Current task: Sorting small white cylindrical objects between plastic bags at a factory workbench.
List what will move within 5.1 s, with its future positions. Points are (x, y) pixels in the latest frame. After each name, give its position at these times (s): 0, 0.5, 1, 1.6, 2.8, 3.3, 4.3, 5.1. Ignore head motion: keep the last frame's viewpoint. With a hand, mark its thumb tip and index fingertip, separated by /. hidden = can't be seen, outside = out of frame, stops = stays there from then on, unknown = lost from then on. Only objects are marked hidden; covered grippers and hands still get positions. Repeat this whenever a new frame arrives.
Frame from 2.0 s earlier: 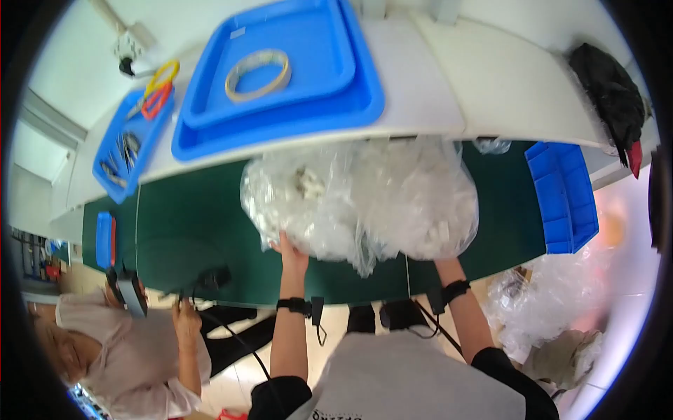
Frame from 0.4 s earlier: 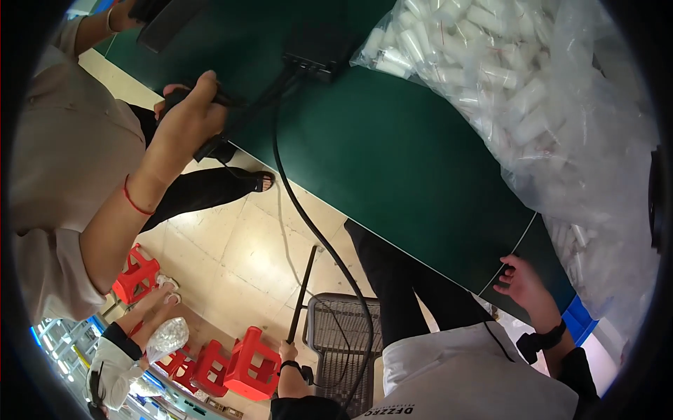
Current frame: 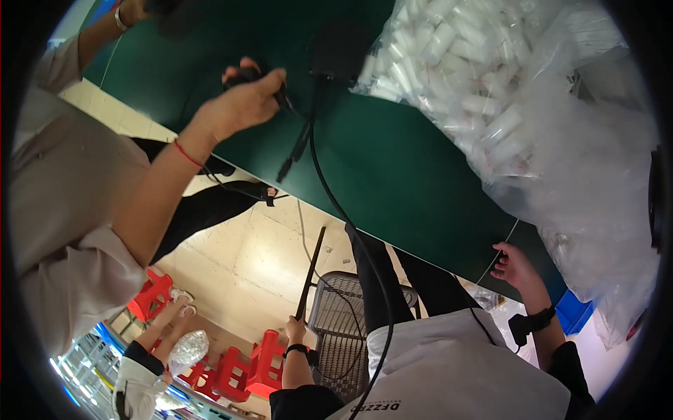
black mesh chair with armrests: (336, 320) (308, 286) (325, 259) (274, 274) (281, 304) (281, 304) hidden hidden
left hand: (301, 318)/(295, 318) (269, 281)/(261, 281) (242, 109)/(229, 106) (248, 276)/(239, 277) (280, 258)/(271, 242) (360, 238)/(370, 221) (356, 224)/(363, 204) (357, 231)/(369, 206)
right hand: (495, 246)/(501, 250) (488, 248)/(495, 255) (492, 256)/(494, 254) (481, 273)/(495, 270) (426, 289)/(443, 279) (432, 258)/(455, 249) (417, 259)/(453, 231) unknown

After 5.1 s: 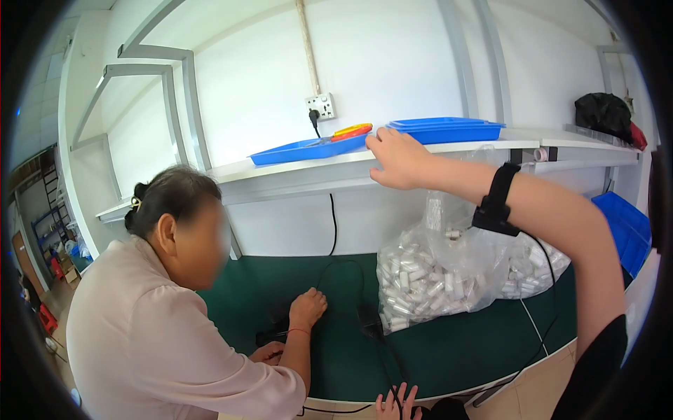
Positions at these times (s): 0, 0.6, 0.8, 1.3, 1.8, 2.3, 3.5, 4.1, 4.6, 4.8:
left hand: (417, 409)/(413, 387) (410, 402)/(402, 386) (413, 398)/(403, 384) (408, 402)/(406, 387) (406, 403)/(401, 389) (404, 402)/(398, 390) (425, 381)/(416, 371) (411, 400)/(402, 390) (429, 267)/(444, 252) (425, 264)/(446, 254)
right hand: (376, 171)/(378, 151) (360, 192)/(360, 163) (376, 201)/(374, 170) (456, 417)/(450, 390) (471, 399)/(483, 364) (504, 211)/(500, 196) (454, 196)/(440, 170) (438, 195)/(433, 174) (436, 184)/(438, 175) (452, 193)/(446, 182)

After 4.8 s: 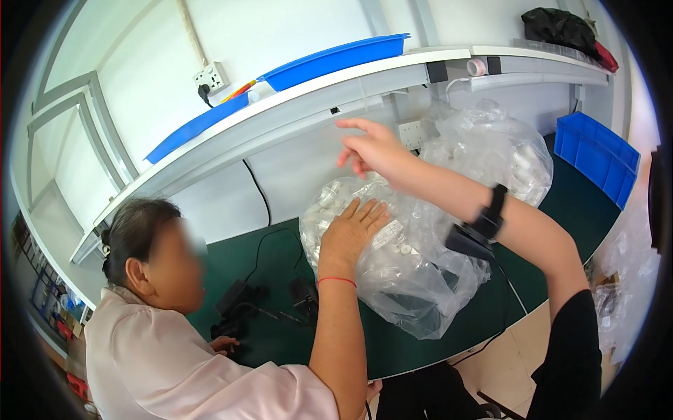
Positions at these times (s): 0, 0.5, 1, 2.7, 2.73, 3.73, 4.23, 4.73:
left hand: (358, 221)/(377, 206) (382, 264)/(381, 239) (373, 369)/(360, 363) stops
right hand: (343, 139)/(342, 126) (466, 359)/(463, 348) (454, 352)/(462, 339) (455, 344)/(464, 334) (454, 344)/(464, 333) (461, 342)/(468, 330) (460, 343)/(467, 331) (457, 347)/(464, 334)

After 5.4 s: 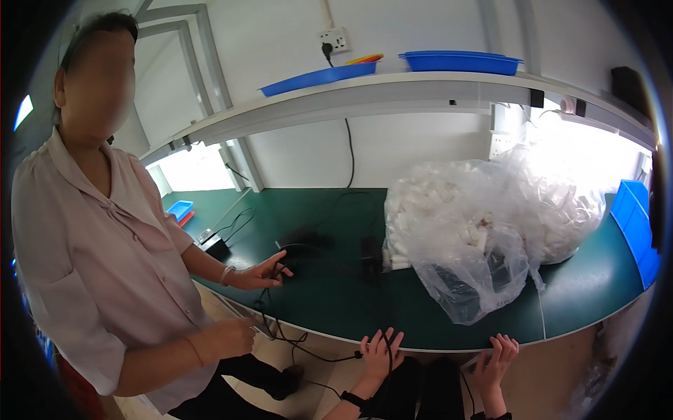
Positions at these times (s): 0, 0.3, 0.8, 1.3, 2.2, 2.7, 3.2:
left hand: (398, 348)/(401, 332) (399, 348)/(404, 333) (395, 344)/(396, 331) (399, 345)/(400, 332) (389, 345)/(386, 333) stops
right hand: (486, 354)/(493, 341) (484, 347)/(490, 340) (463, 303)/(466, 246) (460, 321)/(469, 264) (448, 355)/(454, 340) (450, 353)/(455, 341) (452, 351)/(457, 340)

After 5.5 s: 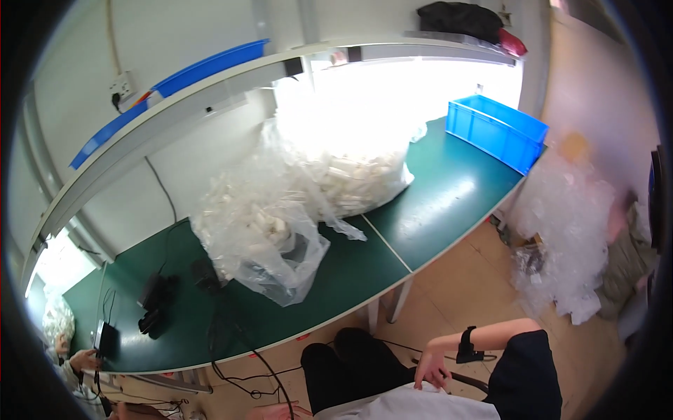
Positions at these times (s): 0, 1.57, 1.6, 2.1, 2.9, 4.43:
black mesh chair with armrests: (463, 380) (441, 332) (438, 335) (440, 337) (426, 349) (431, 331)
left hand: outside/(138, 413) (260, 391)/(255, 389) (282, 405)/(277, 405) outside (361, 419)/outside (303, 201)/(312, 205)
right hand: (413, 387)/(422, 391) (477, 347)/(486, 348) (476, 348)/(484, 349) (473, 339)/(480, 342) (492, 330)/(502, 333) (381, 150)/(374, 164)

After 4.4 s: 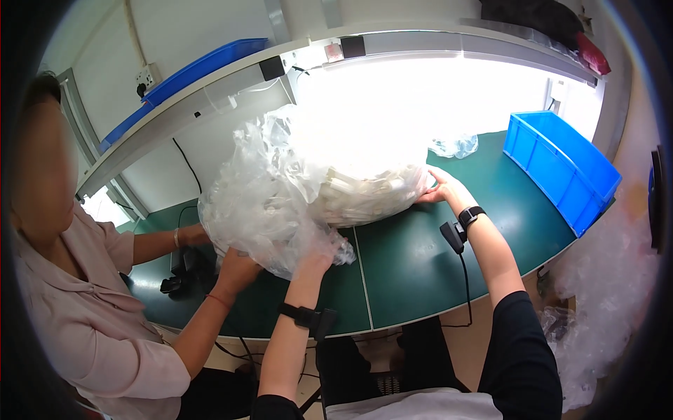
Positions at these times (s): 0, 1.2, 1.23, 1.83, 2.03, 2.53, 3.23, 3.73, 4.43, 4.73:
clear plastic bag of white cylinders: (363, 168) (408, 145) (410, 147) (414, 199) (408, 187) (409, 177) (428, 226) (432, 229) (406, 231) (405, 230)
left hand: (302, 211)/(320, 212) (380, 190)/(376, 174) (381, 188)/(378, 173) (372, 231)/(394, 222) (358, 214)/(381, 209) (372, 196)/(395, 194) (331, 264)/(338, 260) (420, 287)/(415, 260) (360, 310)/(321, 278) (382, 305)/(372, 286)
right hand: (418, 163)/(409, 178) (454, 141)/(457, 133) (447, 150)/(453, 139) (434, 249)/(461, 212) (420, 232)/(445, 195) (431, 217)/(446, 185) (476, 249)/(486, 234) (525, 281)/(520, 265) (450, 285)/(488, 246) (434, 279)/(449, 246)

